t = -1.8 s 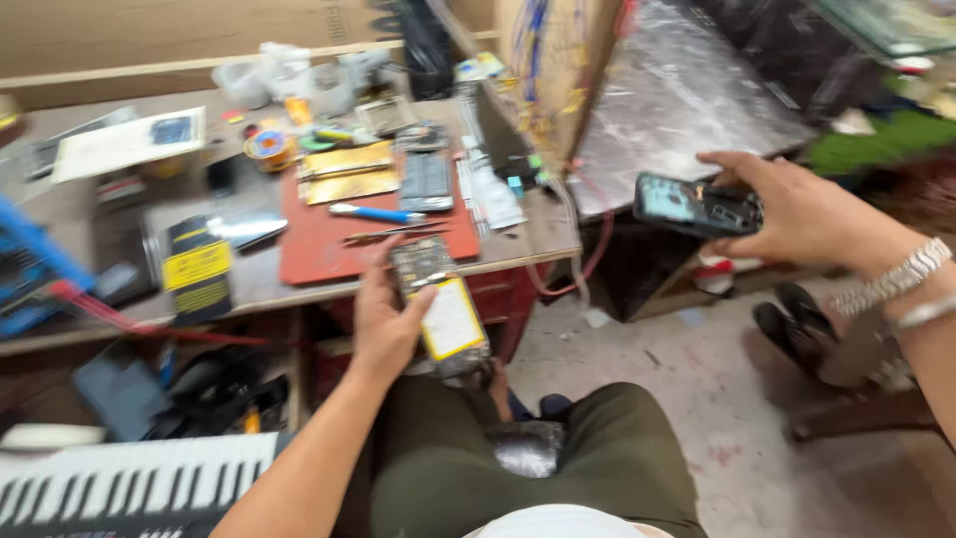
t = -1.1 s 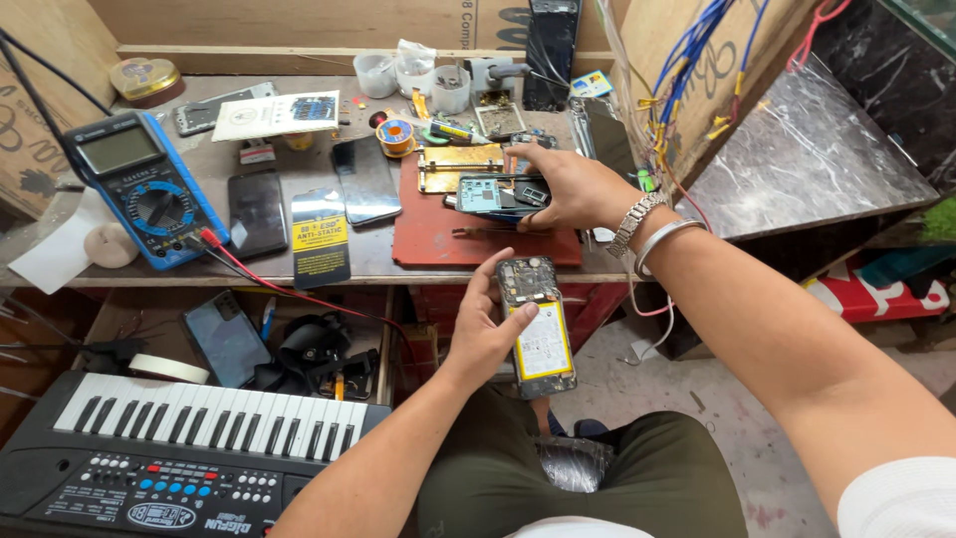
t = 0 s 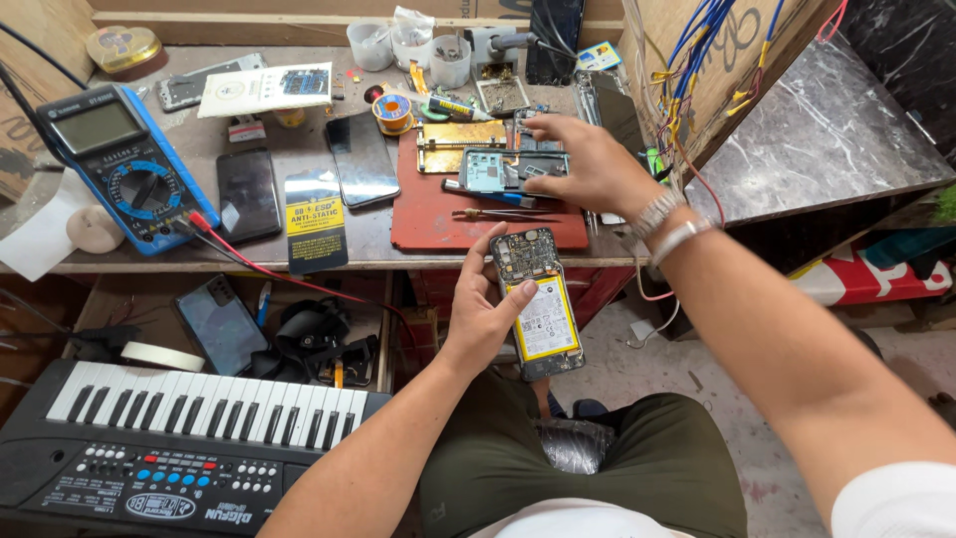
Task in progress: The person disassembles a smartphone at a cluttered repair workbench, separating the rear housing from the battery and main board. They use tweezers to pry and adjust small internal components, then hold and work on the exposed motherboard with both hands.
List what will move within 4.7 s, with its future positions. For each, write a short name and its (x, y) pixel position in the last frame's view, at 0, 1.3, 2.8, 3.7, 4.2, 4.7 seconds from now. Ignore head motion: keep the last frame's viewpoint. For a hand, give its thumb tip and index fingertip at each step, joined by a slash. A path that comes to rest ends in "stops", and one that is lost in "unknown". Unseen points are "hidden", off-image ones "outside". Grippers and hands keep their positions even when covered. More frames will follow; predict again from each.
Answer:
opened smartphone body with yellow-edged battery: (538, 303) (545, 329) (528, 322) stops
phone motherboard: (526, 256) (539, 283) stops
left hand: (534, 285)/(507, 225) (550, 321)/(531, 256) (522, 293)/(535, 271) (499, 275)/(543, 282) stops
right hand: (514, 183)/(515, 110) (566, 300)/(561, 285) (577, 297)/(580, 282) (553, 306)/(556, 302) (545, 309)/(550, 304) (548, 309)/(548, 302)

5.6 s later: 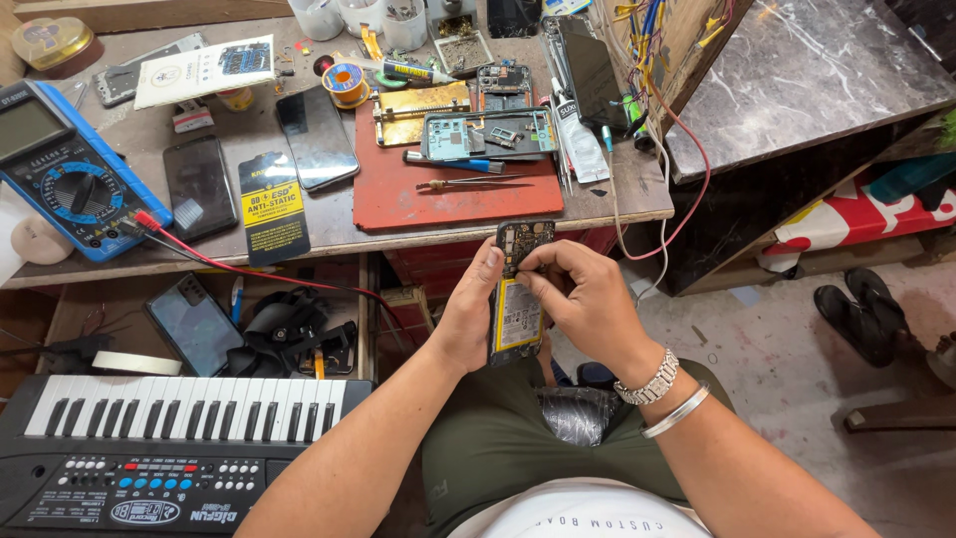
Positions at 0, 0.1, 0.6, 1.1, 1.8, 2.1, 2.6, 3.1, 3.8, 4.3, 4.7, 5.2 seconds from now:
left hand: (492, 249)/(523, 247) (492, 251)/(524, 247) (490, 250)/(524, 239) (493, 251)/(526, 244) (497, 249)/(529, 239) (496, 249)/(531, 240) (503, 254)/(526, 237) (516, 257)/(525, 237) (492, 245)/(526, 244) (477, 245)/(540, 251) stops
right hand: (525, 279)/(530, 267) (525, 280)/(529, 269) (528, 284)/(524, 264) (550, 253)/(535, 248) (556, 240)/(530, 235) (559, 240)/(533, 238) (535, 239)/(537, 230) (537, 238)/(546, 233) (547, 229)/(556, 224) (582, 242)/(568, 246) (553, 267)/(555, 253) (543, 165)/(559, 147)

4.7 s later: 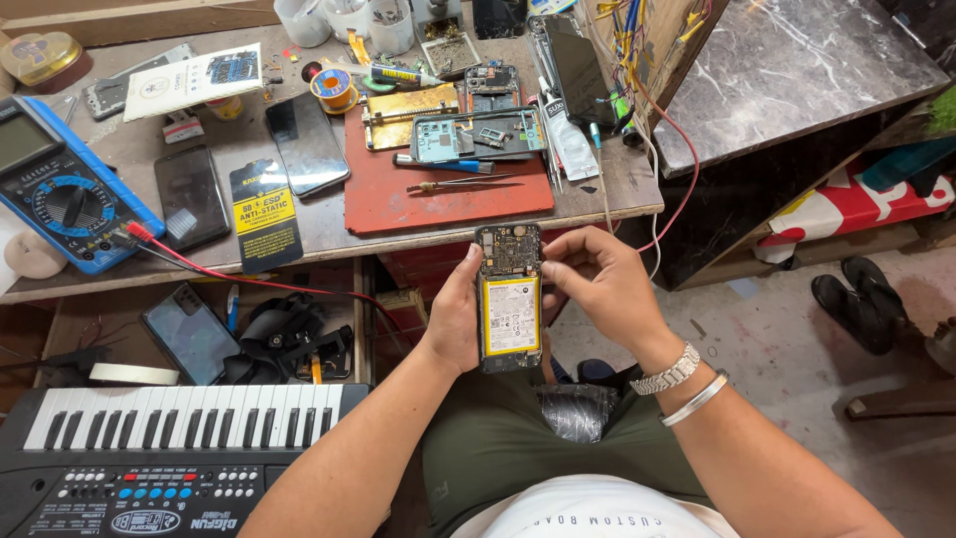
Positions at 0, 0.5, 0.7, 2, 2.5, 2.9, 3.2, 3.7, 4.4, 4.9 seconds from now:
opened smartphone body with yellow-edged battery: (509, 299) (511, 293) (511, 294) (508, 296) (512, 301) (508, 303) (504, 303) (511, 305) (521, 312) (524, 316)
silver metal tweezers: (550, 149) (550, 149) (551, 147) (623, 267) (619, 253) (624, 266) (634, 253) (609, 287) (624, 274) (628, 282)
phone motherboard: (509, 250) (509, 245) (508, 246) (505, 246) (511, 251) (510, 251) (507, 251) (514, 258) (530, 268) (530, 274)
left hand: (473, 248)/(533, 251) (474, 240)/(531, 233) (474, 240)/(532, 233) (467, 239)/(534, 236) (472, 240)/(541, 247) (472, 243)/(536, 255) (470, 244)/(534, 248) (483, 255)/(534, 250) (500, 261)/(543, 241) (538, 298)/(545, 248)
right hand: (549, 266)/(550, 252) (535, 164)/(551, 146) (537, 154)/(547, 133) (553, 269)/(560, 256) (561, 262)/(567, 247) (563, 272)/(571, 258) (584, 245)/(583, 242) (559, 269)/(565, 252) (564, 265)/(583, 249) (563, 272)/(584, 256)

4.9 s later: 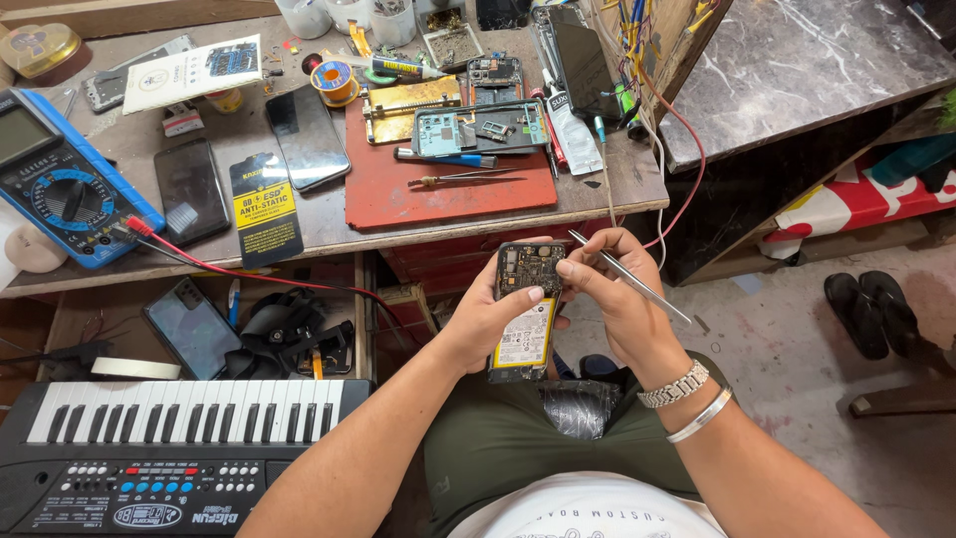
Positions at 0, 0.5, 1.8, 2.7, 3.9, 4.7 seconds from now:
opened smartphone body with yellow-edged battery: (526, 311) (525, 318) (521, 313) (516, 303) (508, 289) (509, 286)
silver metal tweezers: (630, 278) (634, 288) (662, 276) (590, 337) hidden hidden
phone motherboard: (532, 269) (534, 274) (554, 273) (544, 274) (515, 258) (515, 257)
left hand: (540, 293)/(548, 243) (535, 302)/(549, 246) (527, 298)/(541, 236) (523, 291)/(528, 232) (481, 243)/(519, 219) (485, 236)/(515, 203)
right hand: (565, 267)/(587, 251) (570, 277)/(589, 260) (606, 270)/(618, 248) (535, 316)/(562, 296) (513, 116)/(520, 111) (489, 81)/(501, 84)

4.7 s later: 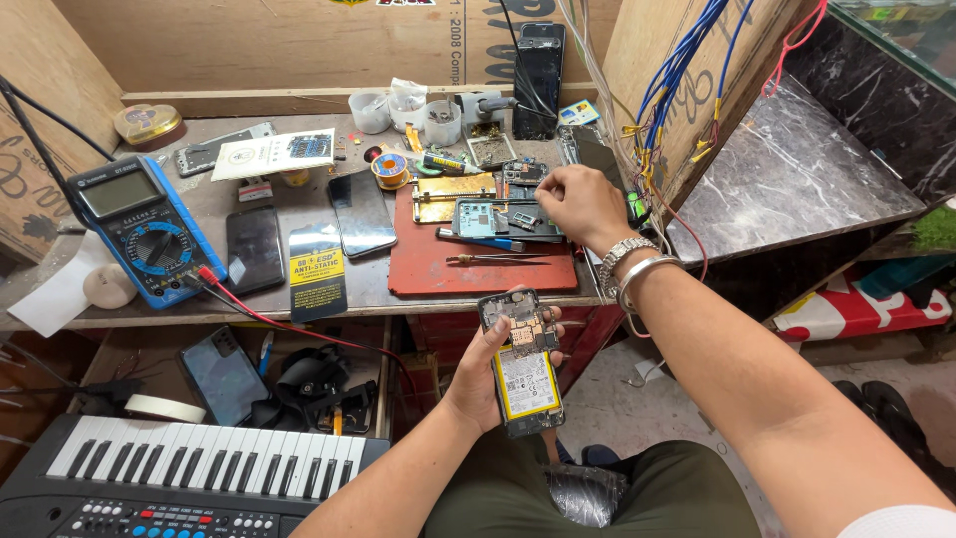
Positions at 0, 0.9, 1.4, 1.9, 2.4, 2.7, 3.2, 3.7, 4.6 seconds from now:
opened smartphone body with yellow-edged battery: (521, 363) (527, 377) (521, 381) (525, 381) (526, 381) (525, 381) (527, 383) stops
phone motherboard: (529, 335) (536, 351) (536, 356) (547, 361) (559, 366) (560, 366) (564, 366) (566, 372) (573, 379)
left hand: (503, 312)/(531, 285) (501, 331)/(541, 307) (505, 343)/(550, 332) (525, 348)/(546, 316) (537, 364)/(536, 311) (541, 370)/(538, 313) (545, 373)/(543, 316) (542, 369)/(543, 316) (552, 376)/(549, 321)
right hand: (516, 179)/(526, 182) (607, 330)/(602, 310) (584, 358)/(575, 340) (572, 345)/(570, 332) (578, 349)/(580, 335) (578, 350)/(583, 337) (583, 353)/(590, 332) (591, 350)/(586, 334) (588, 359)/(600, 329)

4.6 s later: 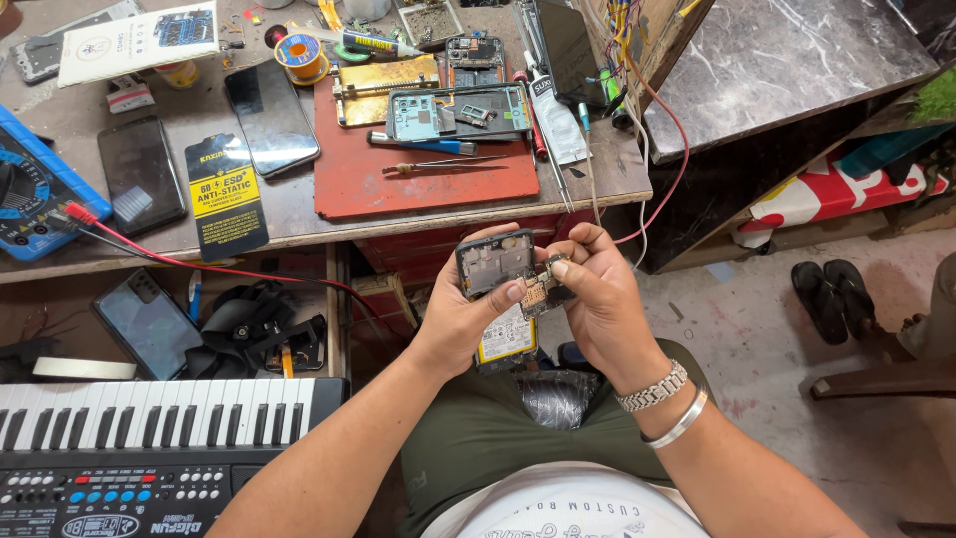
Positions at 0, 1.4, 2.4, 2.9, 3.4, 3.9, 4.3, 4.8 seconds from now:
opened smartphone body with yellow-edged battery: (500, 300) (503, 296) (492, 293) (482, 277) stops
phone motherboard: (544, 288) (542, 273) (527, 268) (510, 243) stops
left hand: (520, 288)/(516, 229) (527, 290)/(519, 235) (507, 272)/(494, 215) (487, 244)/(472, 200) (485, 240)/(469, 192) (487, 242)/(471, 189) (489, 245)/(468, 191) (482, 248)/(466, 196)
right hand: (559, 266)/(572, 234) (555, 275)/(574, 237) (596, 235)/(600, 227) (512, 111)/(504, 90) (488, 107)/(476, 87) (508, 103)/(499, 54) (561, 163)/(560, 133) (582, 252)/(581, 242)

